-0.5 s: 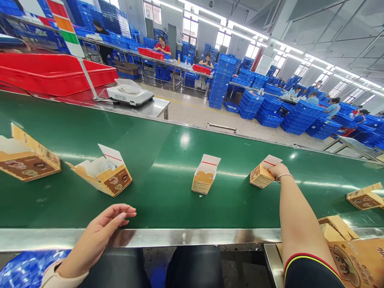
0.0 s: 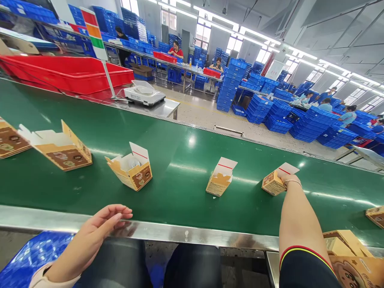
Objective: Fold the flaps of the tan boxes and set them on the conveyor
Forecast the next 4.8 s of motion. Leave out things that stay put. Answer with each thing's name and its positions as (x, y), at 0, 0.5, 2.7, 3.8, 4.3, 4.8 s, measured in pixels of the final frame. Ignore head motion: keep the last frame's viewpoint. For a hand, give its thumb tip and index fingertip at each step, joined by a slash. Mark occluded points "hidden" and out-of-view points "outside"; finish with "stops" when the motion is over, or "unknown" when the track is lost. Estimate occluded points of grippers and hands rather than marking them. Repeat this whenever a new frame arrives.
tan box with white flap: (277, 185) (293, 191) (293, 191) hidden hidden hidden
tan box with white flap: (133, 170) (133, 170) (202, 182) hidden (262, 210) (262, 210)
left hand: (129, 213)/(126, 213) (195, 184)/(198, 171) (207, 173)/(201, 165) unknown

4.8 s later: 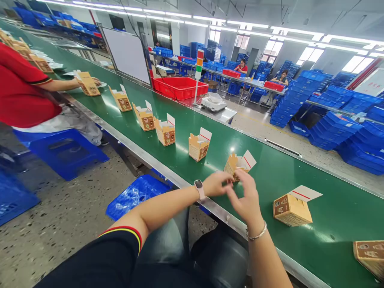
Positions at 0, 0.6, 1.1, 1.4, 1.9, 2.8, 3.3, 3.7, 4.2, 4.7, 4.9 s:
tan box with white flap: (236, 166) (252, 178) (257, 185) (259, 189) (358, 233) stops
tan box with white flap: (199, 147) (199, 147) (199, 147) (199, 147) (199, 147) (245, 173) (255, 178) (259, 184) (315, 206) stops
tan box with white flap: (166, 132) (166, 132) (166, 132) (166, 132) (166, 132) (166, 132) (166, 132) (166, 132) (166, 132) (232, 169) (238, 173)
left hand: (231, 179)/(231, 170) (248, 179)/(251, 173) (257, 177)/(252, 168) (262, 184)/(261, 179) (223, 167)/(223, 160) (247, 179)/(245, 177) (255, 180)/(254, 173) (261, 180)/(256, 175) (249, 187)/(249, 182) (228, 174)/(233, 163) (235, 178)/(240, 171)
right hand: (228, 188)/(232, 174) (251, 180)/(249, 178) unknown

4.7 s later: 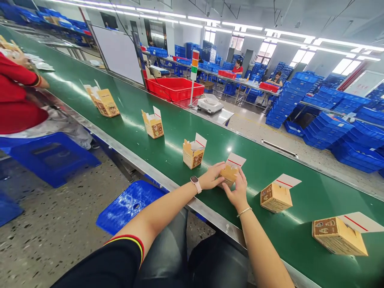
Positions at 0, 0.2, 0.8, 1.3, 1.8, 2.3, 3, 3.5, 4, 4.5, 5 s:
tan box with white flap: (229, 174) (235, 178) (241, 183) (250, 189) (305, 222) stops
tan box with white flap: (193, 154) (193, 154) (193, 154) (193, 154) (223, 170) (232, 176) (239, 180) (248, 187) (255, 190) stops
tan box with white flap: (153, 125) (153, 125) (153, 125) (153, 125) (153, 125) (153, 125) (153, 125) (153, 125) (203, 147) (222, 168) (227, 174)
left hand: (225, 177)/(230, 166) (233, 181)/(238, 174) (238, 177)/(236, 168) (246, 178)/(242, 174) (221, 172)/(224, 161) (232, 178)/(235, 172) (238, 176)/(234, 162) (249, 177)/(242, 170) (208, 154)/(200, 141) (222, 171)/(223, 165) (225, 164)/(223, 160)
right hand: (224, 183)/(230, 171) (232, 181)/(232, 177) (245, 177)/(252, 177) (263, 184)/(270, 186) (223, 173)/(230, 162) (233, 175)/(232, 173) (244, 173)/(249, 174) (254, 179)/(259, 180) (219, 182)/(226, 173) (225, 170)/(222, 171) (232, 167)/(239, 167)

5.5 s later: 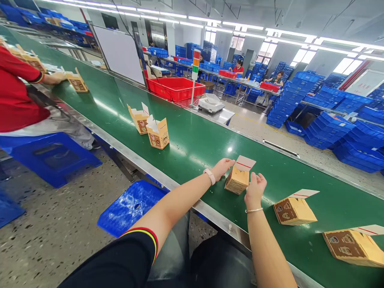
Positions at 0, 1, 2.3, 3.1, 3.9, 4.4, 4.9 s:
tan box with white flap: (158, 134) (158, 134) (158, 134) (158, 134) (227, 166) (237, 174) (248, 181)
left hand: (235, 162)/(233, 163) (219, 173)/(216, 174) (219, 173)/(215, 174) (220, 180)/(219, 177) (227, 169)/(230, 155) (236, 179)/(240, 169) (248, 177)/(245, 172)
right hand: (253, 173)/(258, 174) (203, 189)/(205, 192) (205, 185)/(210, 193) (214, 190)/(217, 188) (219, 188)/(231, 171) (242, 182)/(239, 171) (254, 176)/(251, 174)

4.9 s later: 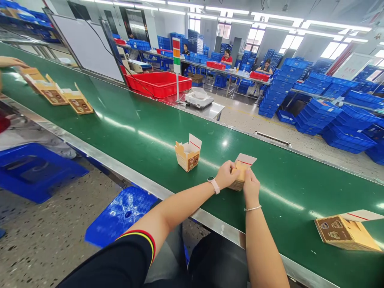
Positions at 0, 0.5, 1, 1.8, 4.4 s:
tan box with white flap: (239, 176) (246, 182) outside stops
tan box with white flap: (188, 156) (188, 156) (188, 156) (219, 170) (330, 219)
left hand: (240, 171)/(237, 167) (256, 178)/(251, 173) (191, 150)/(196, 144) (220, 165)/(218, 159) (220, 187)/(217, 185)
right hand: (246, 170)/(243, 168) (250, 175)/(255, 169) (212, 184)/(223, 169) (225, 165)/(232, 164) (208, 190)/(212, 193)

